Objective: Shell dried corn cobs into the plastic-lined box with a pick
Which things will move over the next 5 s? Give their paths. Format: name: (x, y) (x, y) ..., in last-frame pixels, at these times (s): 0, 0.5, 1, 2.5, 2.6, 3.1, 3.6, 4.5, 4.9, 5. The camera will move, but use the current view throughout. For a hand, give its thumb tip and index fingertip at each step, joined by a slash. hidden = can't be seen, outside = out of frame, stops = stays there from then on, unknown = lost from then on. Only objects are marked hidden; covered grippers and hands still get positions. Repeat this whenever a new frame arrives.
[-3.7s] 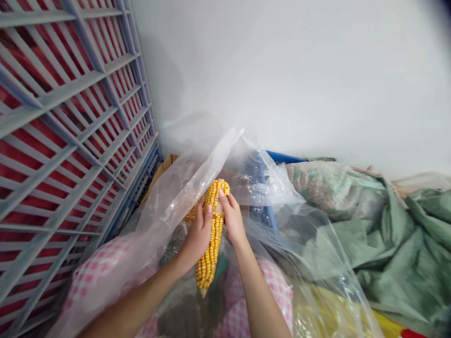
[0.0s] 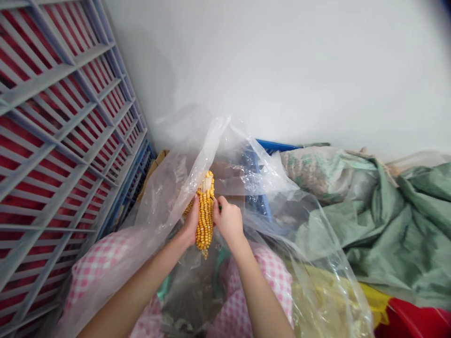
small green-handled metal pick: (218, 204) (217, 200) (220, 201) (228, 196) (219, 200) (222, 205) (216, 203) (219, 212) (215, 210) (214, 210)
left hand: (199, 197)/(213, 199) (199, 197)/(216, 208) (196, 193)/(212, 204) unknown
right hand: (215, 202)/(215, 207) (217, 197)/(215, 204) (221, 200)/(223, 211) (230, 195)/(232, 205) (226, 199)/(230, 207) (226, 204)/(232, 212) (217, 202)/(220, 210) (221, 212)/(228, 218) (216, 209)/(222, 217) (215, 209)/(219, 217)

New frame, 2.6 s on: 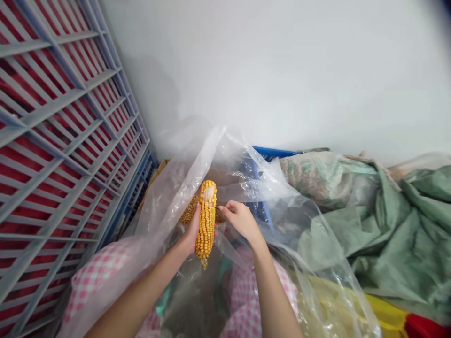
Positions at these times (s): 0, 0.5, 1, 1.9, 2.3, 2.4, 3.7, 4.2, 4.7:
dried yellow corn cob: (206, 222) (207, 220) (204, 215) (207, 217) (202, 216) (202, 216) (204, 217) (200, 213) hidden
small green-handled metal pick: (219, 208) (222, 213) (215, 211) (218, 220) (214, 218) (213, 218) (214, 220) (215, 214) (216, 215)
left hand: (198, 205)/(214, 216) (202, 204)/(216, 216) (199, 203)/(213, 211) (203, 204)/(214, 214) (197, 202)/(211, 214) (198, 201)/(210, 212) (196, 200)/(213, 215) (196, 198)/(207, 205) unknown
right hand: (225, 207)/(229, 215) (225, 212)/(231, 220) (217, 210)/(219, 219) (220, 220)/(228, 226) (215, 217)/(221, 226) (215, 217)/(219, 225) (216, 219)/(224, 226) (217, 214)/(224, 220) (218, 214)/(225, 222)

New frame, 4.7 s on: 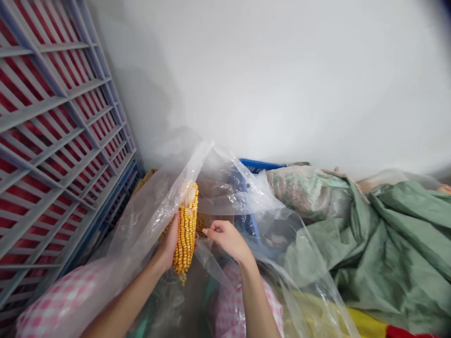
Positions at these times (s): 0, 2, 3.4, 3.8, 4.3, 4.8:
dried yellow corn cob: hidden (191, 235) (182, 229) (185, 233) (188, 231) (182, 235)
small green-handled metal pick: (202, 231) (201, 240) (198, 230) (201, 223) (206, 235) (205, 223)
right hand: (205, 230)/(212, 238) (201, 239)/(208, 247) (197, 228)/(203, 237) (203, 223)/(210, 234) (202, 234)/(206, 242) (203, 223)/(205, 235)

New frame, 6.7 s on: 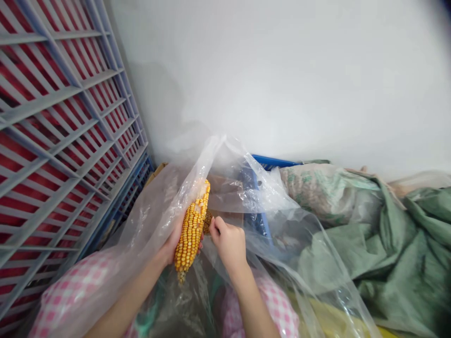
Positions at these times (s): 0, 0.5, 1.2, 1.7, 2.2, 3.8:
dried yellow corn cob: (192, 228) (192, 227) (192, 228) (195, 231) (198, 230) (199, 236)
small green-handled metal pick: (211, 218) (216, 226) (214, 216) (225, 212) (236, 209) hidden
left hand: (189, 210)/(203, 228) (188, 209)/(202, 226) (189, 210)/(212, 218) (192, 210)/(218, 223) (194, 209)/(220, 224) (199, 214)/(207, 248)
right hand: (214, 222)/(215, 231) (214, 221)/(215, 235) (217, 215)/(227, 230) (228, 208)/(235, 224) (232, 207)/(240, 223) (234, 210)/(238, 227)

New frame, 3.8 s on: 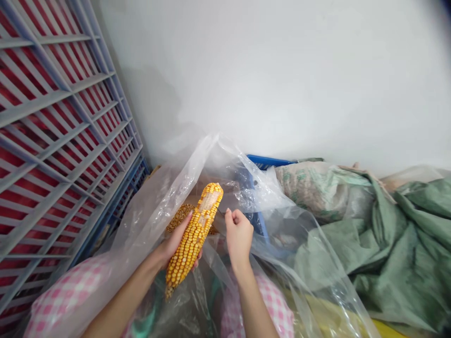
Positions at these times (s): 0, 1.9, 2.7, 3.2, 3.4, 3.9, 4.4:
dried yellow corn cob: (195, 237) (191, 227) (190, 228) (194, 224) (197, 229) (196, 227) hidden
left hand: (195, 215)/(203, 249) (184, 208)/(199, 219) (182, 209)/(201, 234) (188, 211)/(201, 222) (193, 214)/(205, 230) (193, 214)/(204, 227) unknown
right hand: (229, 210)/(233, 226) (214, 211)/(213, 219) (216, 211)/(218, 222) (221, 216)/(224, 228) (221, 216)/(225, 228) (220, 216)/(223, 227) (213, 213)/(210, 222)

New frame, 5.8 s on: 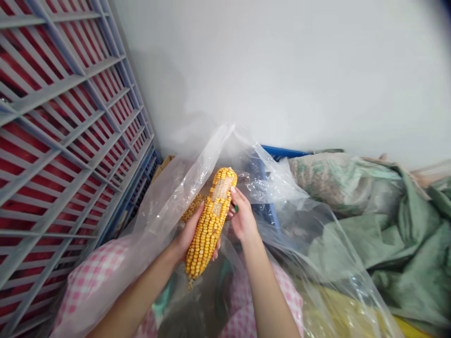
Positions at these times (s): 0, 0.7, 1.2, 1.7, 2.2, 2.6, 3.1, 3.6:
small green-handled metal pick: (235, 205) (235, 209) (234, 205) (238, 194) (231, 199) (227, 200) (226, 199) (223, 202)
left hand: (203, 204)/(219, 241) (206, 206)/(221, 242) (206, 208)/(223, 239) (206, 205)/(223, 225) (204, 204)/(220, 217) (202, 203)/(216, 215) (201, 205)/(217, 220) (202, 204)/(215, 215)
right hand: (231, 190)/(230, 192) (229, 194)/(228, 192) (228, 193)/(226, 192) (227, 191)/(230, 189) (213, 202)/(225, 188) (213, 197)/(218, 200) (214, 199)/(221, 206) (211, 196)/(212, 205)

